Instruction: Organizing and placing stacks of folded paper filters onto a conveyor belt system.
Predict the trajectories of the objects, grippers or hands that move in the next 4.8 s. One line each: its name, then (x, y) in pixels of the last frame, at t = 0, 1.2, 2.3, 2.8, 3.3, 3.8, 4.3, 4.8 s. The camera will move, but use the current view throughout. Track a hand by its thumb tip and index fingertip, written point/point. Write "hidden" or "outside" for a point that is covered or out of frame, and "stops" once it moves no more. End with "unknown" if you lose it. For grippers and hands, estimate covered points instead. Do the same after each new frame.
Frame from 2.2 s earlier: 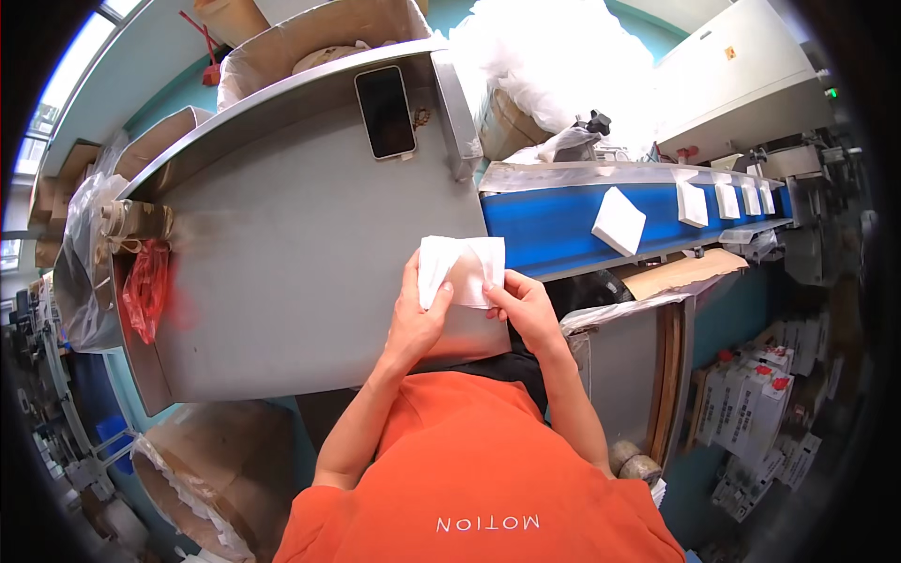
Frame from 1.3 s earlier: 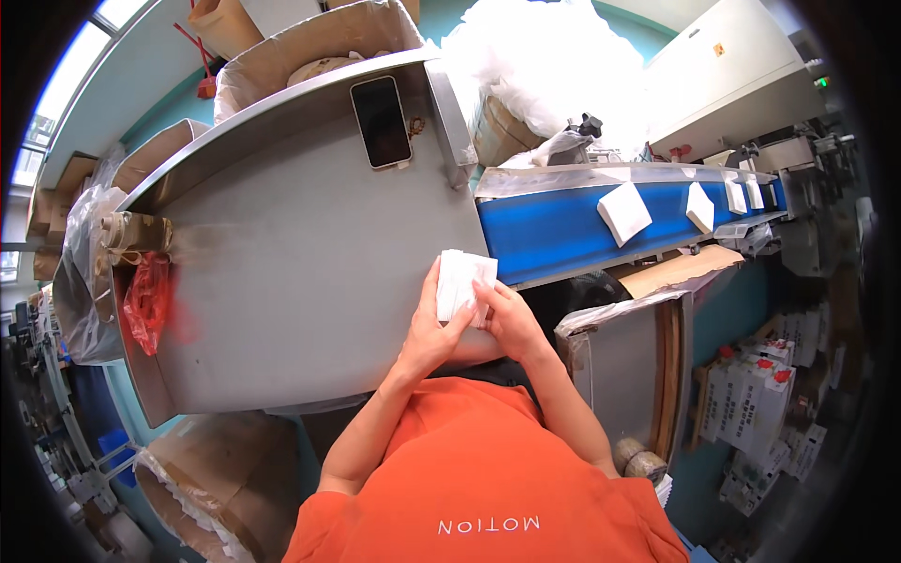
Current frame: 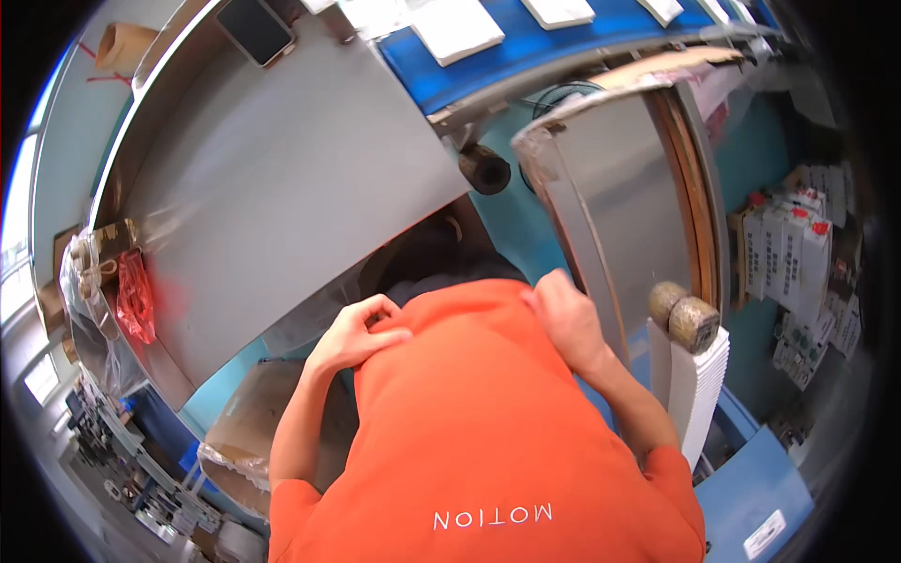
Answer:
row of folded white paper filters: (700, 387) (700, 387) (695, 392) (691, 369) (678, 321) (719, 279) (280, 222) (251, 239)
tape-wrapped cylindrical weight: (684, 315) (684, 315) (641, 327) (653, 318) stops
left hand: (406, 329)/(395, 323) (467, 368)/(467, 362) (649, 357)/(658, 319) (711, 293)/(699, 279) (686, 274)/(684, 220) (716, 233)/(697, 159) (213, 282)/(201, 269) (176, 305)/(161, 319)
right hand: (530, 296)/(544, 298) (562, 409)/(564, 407) (689, 458)/(689, 463) (688, 441)/(692, 445) (684, 382)/(687, 367) (724, 375)/(729, 359) (367, 168)/(399, 126) (348, 113)/(364, 117)

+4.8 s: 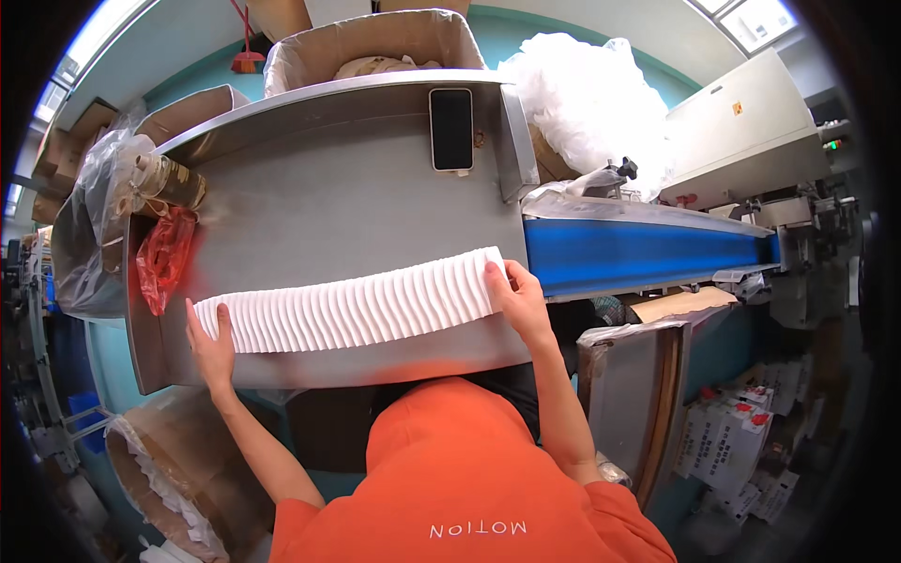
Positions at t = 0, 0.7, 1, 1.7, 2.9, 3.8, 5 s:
row of folded white paper filters: (352, 310) (373, 303) (382, 301) (392, 295) (392, 290) (396, 291) (404, 287)
left hand: (219, 306)/(186, 302) (237, 305)/(203, 302) (247, 305)/(210, 300) (259, 290)/(221, 283) (276, 281)/(233, 274) (282, 279)/(239, 272) (302, 278)/(256, 268)
right hand: (489, 268)/(488, 270) (512, 281)/(497, 279) (513, 277)/(510, 275) (507, 284)/(503, 281) (509, 280)/(505, 277) (540, 279)/(531, 278) (521, 279)/(514, 279)

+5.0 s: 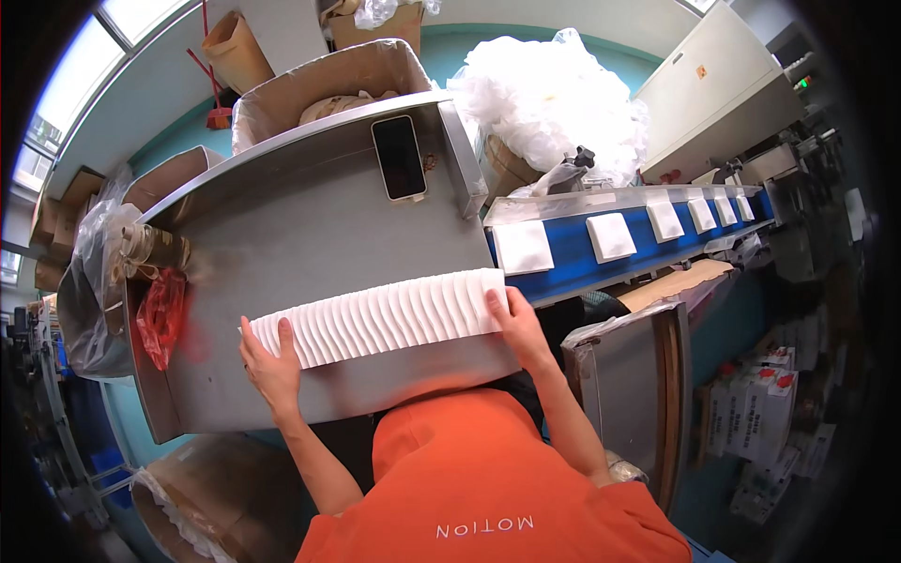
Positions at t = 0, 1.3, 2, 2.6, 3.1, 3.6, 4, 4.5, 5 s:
row of folded white paper filters: (377, 318) (375, 322) (384, 323) (383, 320) (394, 315) (399, 314) (393, 316) stops
left hand: (282, 323)/(241, 318) (290, 322)/(249, 315) (297, 320)/(255, 314) (306, 322)/(263, 312) (311, 323)/(273, 312) (316, 324)/(279, 312) unknown
right hand: (491, 291)/(488, 292) (481, 310)/(469, 307) (502, 307)/(491, 304) (470, 302)/(468, 303) (470, 302)/(473, 301) (507, 284)/(496, 289) (490, 311)/(481, 304) (481, 315)/(473, 309) (476, 316)/(469, 312)

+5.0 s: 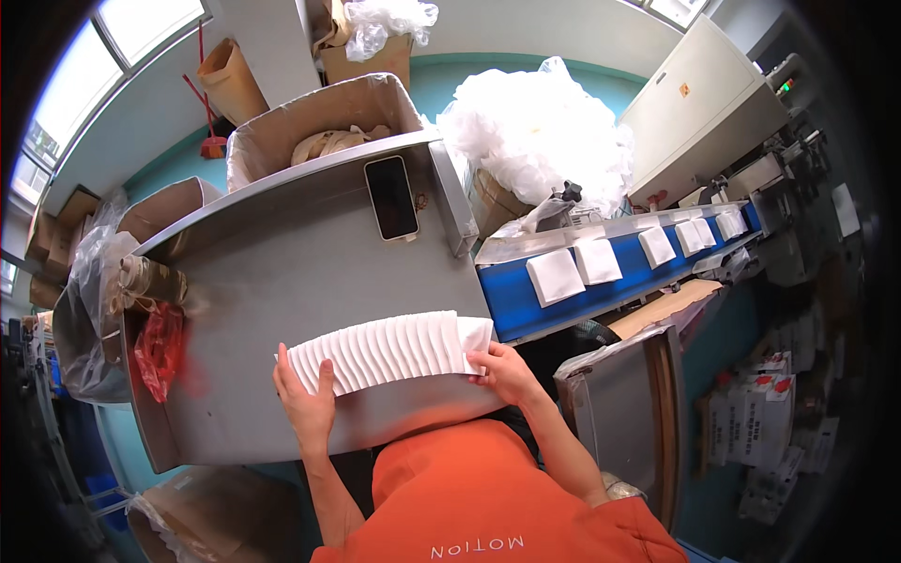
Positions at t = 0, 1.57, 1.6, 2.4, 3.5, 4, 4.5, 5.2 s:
row of folded white paper filters: (384, 350) (386, 348) (386, 349) (417, 344) (407, 348) (407, 347) (402, 340) (413, 344)
left hand: (326, 361)/(279, 344) (351, 360)/(295, 340) (348, 360)/(293, 341) (382, 360)/(329, 330) (383, 358)/(325, 329) (391, 356)/(334, 324) (396, 355)/(335, 326) (423, 361)/(363, 321)
right hand: (469, 350)/(463, 346) (461, 342)/(449, 341) (464, 348)/(451, 346) (512, 319)/(497, 322) (482, 340)/(473, 338) (470, 353)/(460, 348) (458, 318)/(442, 324) (453, 339)/(448, 335)

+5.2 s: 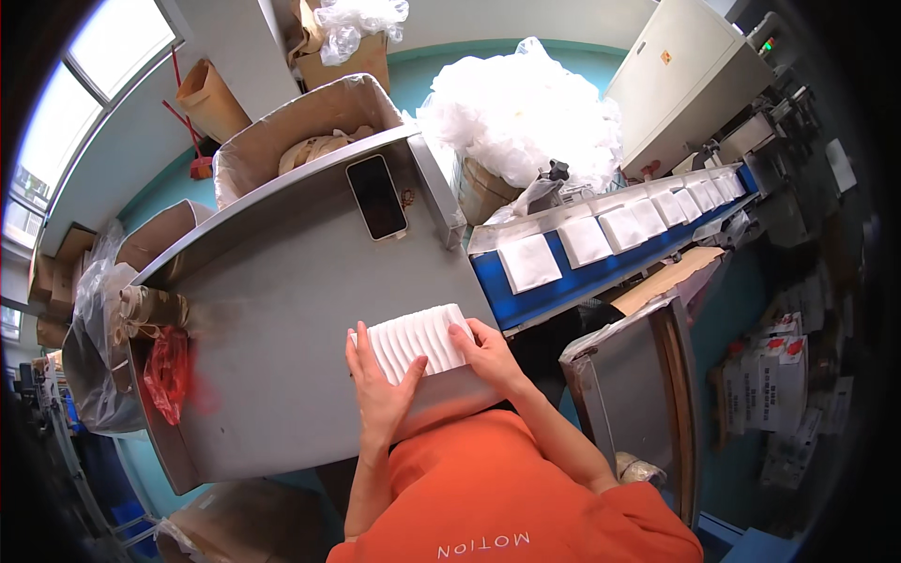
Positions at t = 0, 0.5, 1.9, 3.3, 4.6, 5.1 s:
row of folded white paper filters: (412, 342) (422, 339) (412, 344) (373, 330) (429, 332) (437, 333)
left hand: (423, 358)/(360, 323) (430, 360)/(369, 321) (438, 360)/(382, 313) (385, 350)/(342, 313) (440, 350)/(386, 316) (449, 355)/(396, 318)
right hand: (452, 333)/(448, 329) (459, 327)/(460, 324) (455, 348)/(445, 349) (412, 318)/(408, 314) (450, 325)/(457, 316) (450, 325)/(453, 322)

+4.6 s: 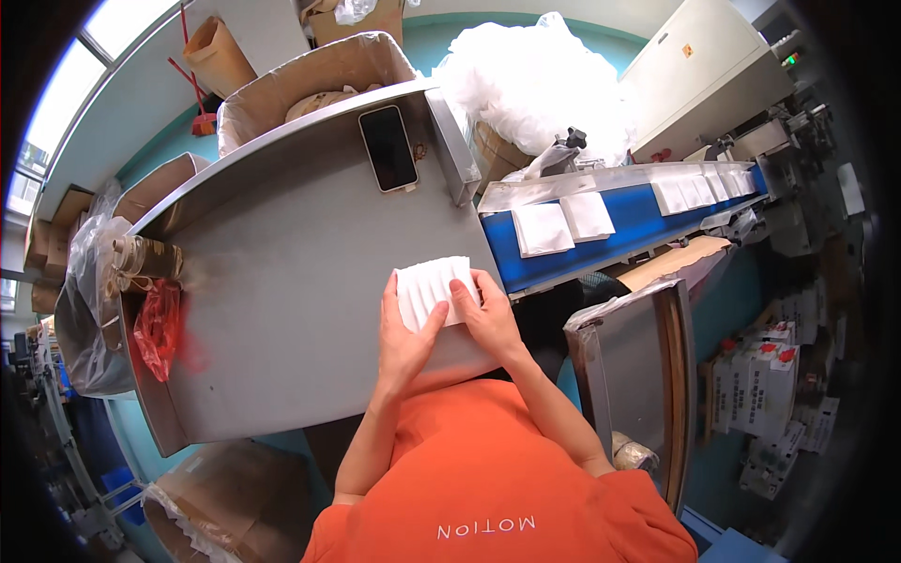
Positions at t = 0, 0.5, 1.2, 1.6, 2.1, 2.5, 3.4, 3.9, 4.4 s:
row of folded white paper filters: (434, 291) (442, 293) (395, 292) (440, 286) (443, 288) (456, 284) (457, 276) (472, 205) (519, 221)
left hand: (445, 310)/(390, 272) (454, 316)/(401, 274) (417, 309)/(364, 272) (456, 305)/(414, 267) (458, 305)/(423, 267) (459, 305)/(440, 270) (440, 270)/(450, 262) (463, 207)/(474, 203) (504, 216)/(477, 194)
right hand: (456, 285)/(463, 278) (456, 286)/(458, 284) (460, 277)/(449, 285) (461, 275)/(451, 280) (458, 281)/(450, 284) (454, 282)/(458, 283) (514, 271)/(511, 270) (570, 435)/(566, 424) (634, 539)/(640, 533)

